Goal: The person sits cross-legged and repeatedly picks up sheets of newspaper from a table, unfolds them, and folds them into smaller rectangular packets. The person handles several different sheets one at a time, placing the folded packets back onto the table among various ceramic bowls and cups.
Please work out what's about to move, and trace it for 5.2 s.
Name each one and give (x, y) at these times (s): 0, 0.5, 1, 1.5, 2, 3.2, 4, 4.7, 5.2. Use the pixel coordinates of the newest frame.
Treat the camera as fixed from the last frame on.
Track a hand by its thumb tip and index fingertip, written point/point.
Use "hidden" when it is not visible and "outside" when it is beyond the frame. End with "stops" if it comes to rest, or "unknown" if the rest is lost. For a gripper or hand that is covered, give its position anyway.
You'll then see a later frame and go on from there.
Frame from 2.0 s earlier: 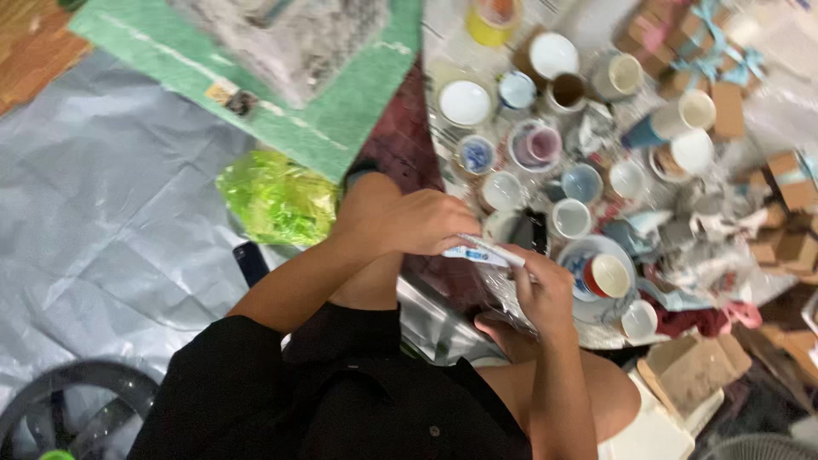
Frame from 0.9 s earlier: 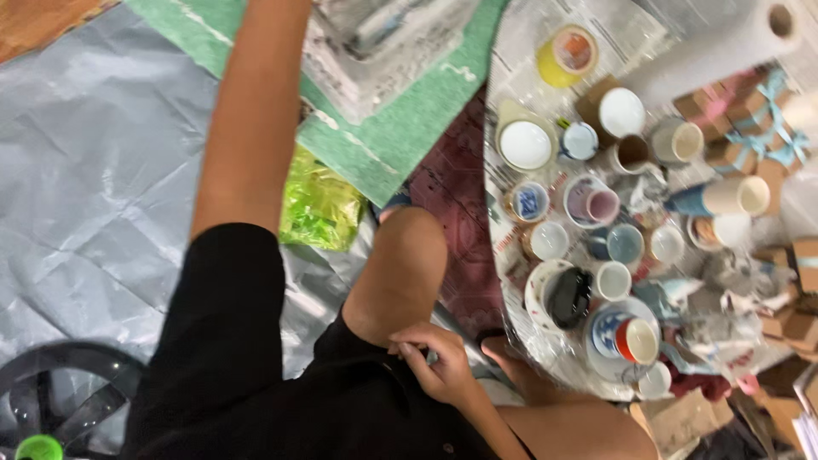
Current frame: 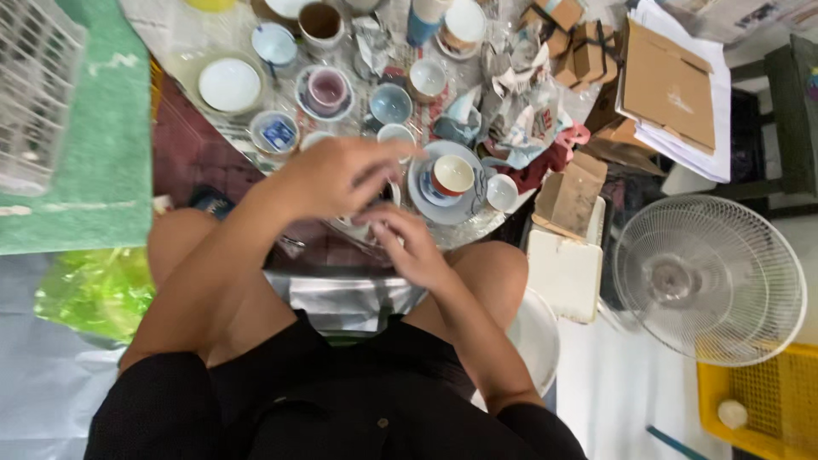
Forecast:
newspaper sheet with green photo and red headline: (373, 45) (373, 45) (370, 43) (370, 97) (386, 144) (365, 124) (370, 135) (314, 101) (334, 107)
small pale blue ceramic cup: hidden hidden hidden hidden hidden (351, 156) (393, 170) (427, 98) (412, 105)
left hand: (384, 172)/(411, 152) (383, 143)/(384, 108) (376, 150)/(377, 112) (360, 146)/(349, 108) (364, 174)/(364, 145) (304, 138)/(339, 133) (331, 173)/(335, 123) (287, 120)/(290, 116) (310, 127)/(313, 124)
right hand: (371, 227)/(356, 221) (379, 81)/(380, 67) (376, 75)/(380, 60) (372, 175)/(382, 138) (367, 205)/(393, 165) (399, 172)/(412, 147) (412, 196)/(410, 178) (439, 111)/(435, 112) (428, 116)/(422, 123)

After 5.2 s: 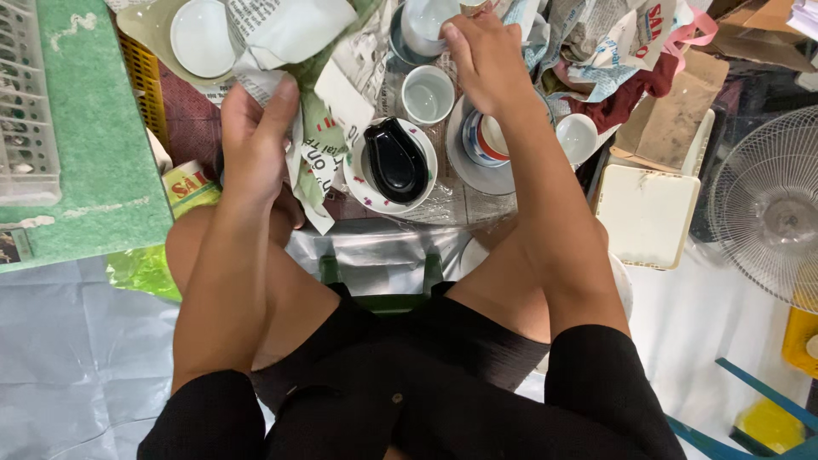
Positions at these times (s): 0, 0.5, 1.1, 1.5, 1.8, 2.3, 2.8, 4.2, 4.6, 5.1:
newspaper sheet with green photo and red headline: (307, 70) (366, 80) (345, 154) (397, 153) (428, 198) (402, 175) (414, 165) (403, 61) (405, 63) (354, 96)
small pale blue ceramic cup: (429, 23) (419, 18) (399, 7) stops
left hand: (285, 88)/(291, 77) (330, 98)/(322, 69) (310, 109)/(282, 62) (356, 125)/(349, 98) (359, 162)/(374, 138) (348, 118)/(348, 98) (329, 101)/(321, 95) (336, 127)/(330, 132) (297, 106)/(294, 105) (274, 87)/(282, 88)
right hand: (454, 34)/(447, 41) (478, 54)/(462, 10) (400, 162)/(404, 125) (436, 156)/(503, 75) (456, 152)/(465, 120) (456, 137)/(461, 104) (486, 99)/(485, 124) (472, 102)/(459, 111) (467, 107)/(457, 114) (433, 141)/(432, 139)

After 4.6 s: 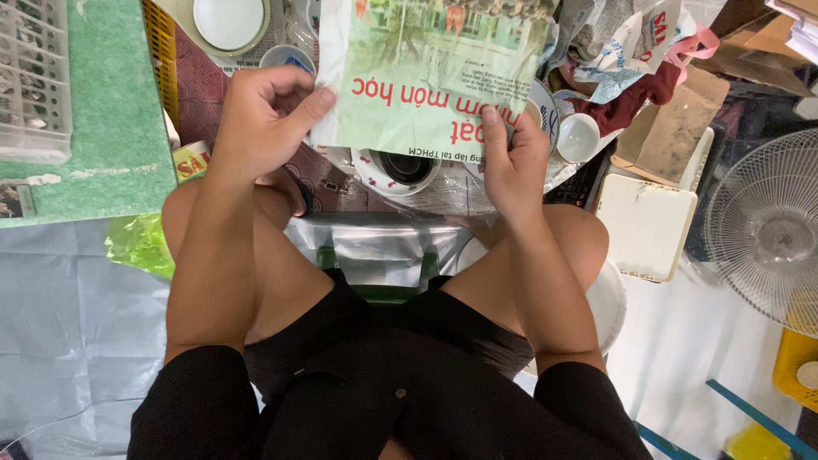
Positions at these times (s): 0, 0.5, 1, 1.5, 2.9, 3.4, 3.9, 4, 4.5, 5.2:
newspaper sheet with green photo and red headline: (435, 64) (382, 91) (405, 115) (409, 161) (406, 93) (413, 95) (408, 98) (409, 103) (387, 162) (438, 170)
left hand: (329, 92)/(325, 93) (309, 74)/(316, 76) (342, 102)/(344, 101) (312, 115)/(340, 117) (345, 87)/(328, 57) (348, 81)/(331, 59) (326, 64)/(307, 43) (327, 60)/(285, 24) (389, 122)/(381, 115) (393, 136)/(382, 130)
right hand: (488, 112)/(477, 119) (452, 140)/(452, 139) (467, 118)/(475, 95) (485, 120)/(486, 116) (462, 120)/(475, 95) (473, 116)/(477, 100) (464, 125)/(473, 104) (454, 133)/(467, 98) (419, 177)/(429, 118) (525, 105)/(515, 103)

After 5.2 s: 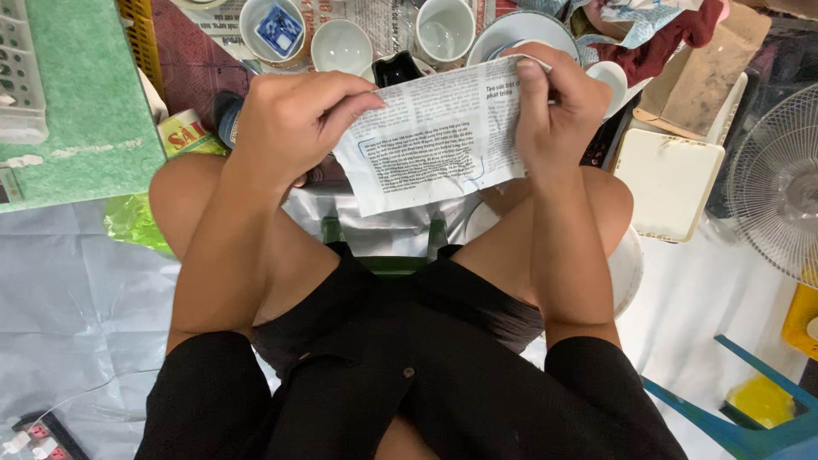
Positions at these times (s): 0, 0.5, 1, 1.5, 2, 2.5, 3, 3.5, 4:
newspaper sheet with green photo and red headline: (432, 138) (429, 154) (426, 164) (412, 181) (405, 118) (416, 90) (419, 120) (398, 139) (419, 145)
left hand: (377, 101)/(364, 95) (396, 110)/(389, 74) (407, 124)/(389, 122) (416, 154)/(399, 137) (378, 93)/(356, 88) (376, 87)/(378, 72) (331, 86)/(361, 92) (385, 110)/(387, 91) (374, 112)/(369, 109)
right hand: (529, 55)/(518, 52) (496, 82)/(485, 83) (507, 79)/(495, 73) (469, 104)/(464, 95) (484, 75)/(510, 38) (456, 97)/(454, 81) (504, 73)/(479, 48) (434, 119)/(433, 95) (474, 88)/(464, 81)

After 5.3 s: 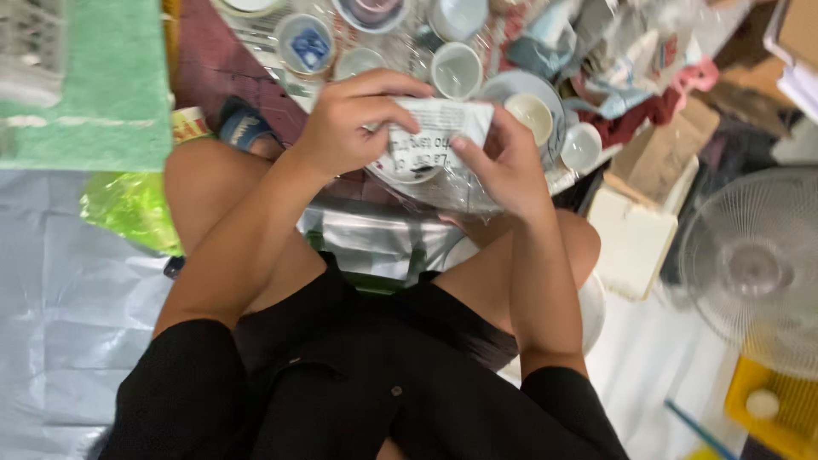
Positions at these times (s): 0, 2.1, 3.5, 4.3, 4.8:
newspaper sheet with light blue panel: (543, 45) (543, 45) outside (465, 45) (432, 77)
right hand: (468, 133)/(467, 106) (406, 232)/(393, 223) (575, 22)/(586, 7) (471, 102)/(490, 60) (474, 102)/(470, 64)

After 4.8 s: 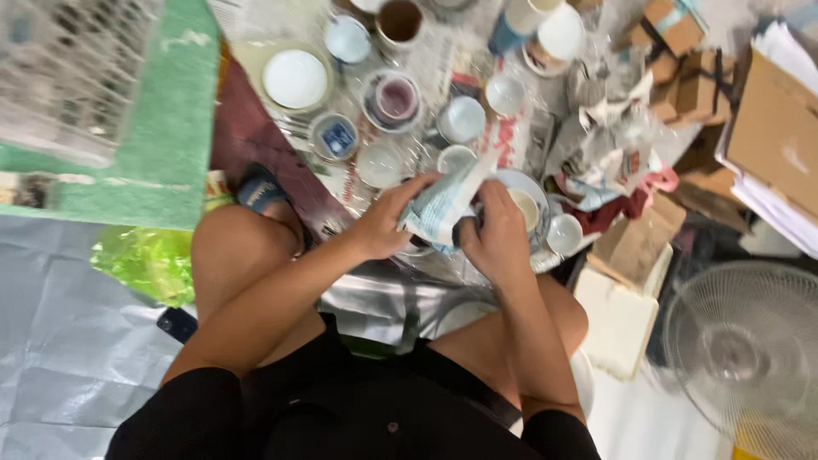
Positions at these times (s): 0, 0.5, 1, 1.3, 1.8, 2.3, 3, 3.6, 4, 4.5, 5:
newspaper sheet with light blue panel: (447, 201) (374, 124) (375, 148) (379, 142) (418, 163) (417, 201) (490, 190) (452, 204) (397, 175) (364, 196) (384, 193)
white cup with blue pattern: (468, 230) (511, 129) (481, 67) (467, 71) (465, 83) hidden hidden hidden hidden hidden hidden
left hand: (423, 220)/(436, 170) (339, 143)/(341, 132) (347, 155)/(349, 134) (351, 158)/(353, 136) (392, 168)/(393, 139) (406, 191)/(411, 159) (416, 227)/(400, 215) (410, 190)/(401, 187) (365, 135)/(367, 149) (331, 118)/(330, 110) (352, 125)/(355, 115)
right hand: (474, 214)/(473, 188) (524, 137)/(531, 116) (489, 63)/(500, 59) (475, 65)/(490, 57) (491, 55)/(498, 51) (448, 186)/(444, 179) (538, 185)/(527, 179) (476, 199)/(490, 192) (415, 224)/(419, 208) (402, 247)/(400, 238) (414, 231)/(417, 212)

